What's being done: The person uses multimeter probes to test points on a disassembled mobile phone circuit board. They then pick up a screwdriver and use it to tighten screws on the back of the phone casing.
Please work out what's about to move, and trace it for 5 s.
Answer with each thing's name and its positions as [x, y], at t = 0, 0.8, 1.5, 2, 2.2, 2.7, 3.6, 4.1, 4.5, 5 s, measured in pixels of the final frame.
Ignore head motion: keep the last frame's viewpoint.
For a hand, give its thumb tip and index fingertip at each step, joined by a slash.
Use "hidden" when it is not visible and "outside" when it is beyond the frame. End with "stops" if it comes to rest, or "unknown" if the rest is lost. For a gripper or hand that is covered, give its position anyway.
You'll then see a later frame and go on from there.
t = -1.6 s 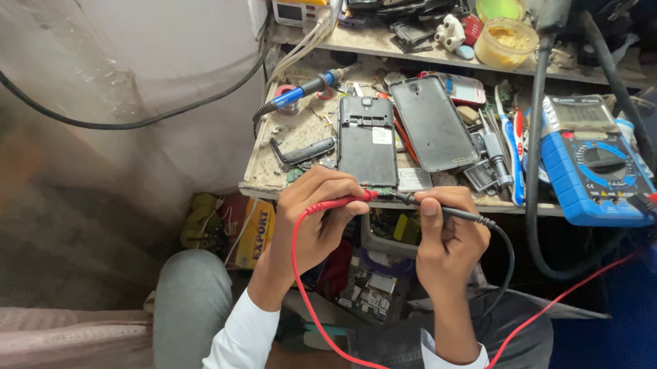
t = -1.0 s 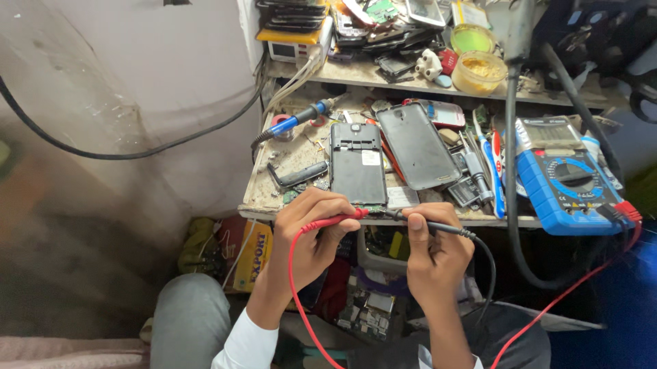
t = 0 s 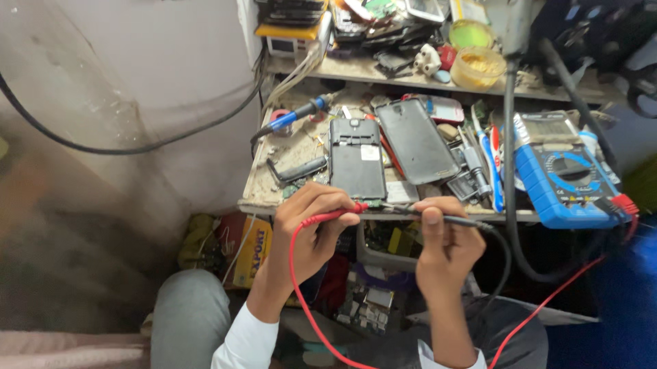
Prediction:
right hand: [429, 207]/[421, 208] [414, 208]/[408, 210] stops

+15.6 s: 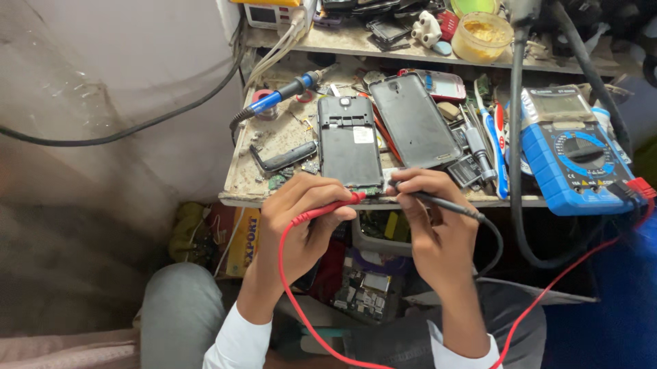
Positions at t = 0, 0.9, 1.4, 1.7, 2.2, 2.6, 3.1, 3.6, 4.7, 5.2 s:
black multimeter probe: [436, 201] [429, 183] stops
right hand: [402, 194]/[406, 187] [392, 184]/[397, 178] stops

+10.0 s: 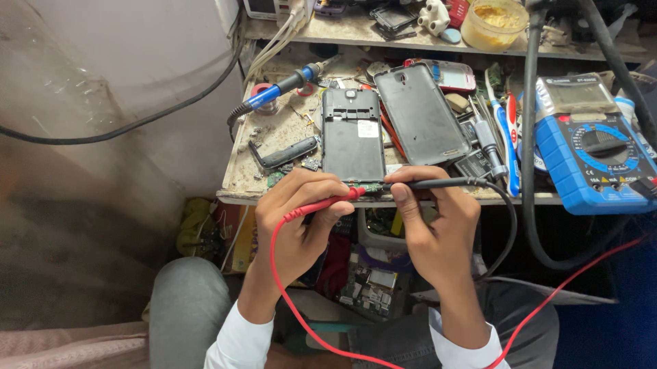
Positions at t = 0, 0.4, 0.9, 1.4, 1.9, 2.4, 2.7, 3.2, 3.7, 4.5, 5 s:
red multimeter probe: [325, 203] [325, 205] [326, 202] [326, 204] [326, 205] [319, 204] [298, 207] [293, 201] [299, 198] stops
black multimeter probe: [433, 183] [433, 184] [432, 184] [431, 185] [431, 186] [442, 184] [450, 192] [406, 206] stops
left hand: [355, 200]/[345, 188] [357, 203]/[345, 189] [353, 199]/[345, 188] [352, 202]/[345, 190] [354, 202]/[346, 190] [344, 198]/[338, 187] [325, 196]/[318, 189] [319, 184]/[309, 183] [327, 182]/[315, 180] stops
right hand: [393, 183]/[396, 177] [392, 184]/[397, 177] [392, 184]/[395, 178] [391, 186]/[395, 179] [393, 186]/[395, 180] [404, 181]/[403, 176] [412, 183]/[412, 178] [366, 192]/[374, 185] stops

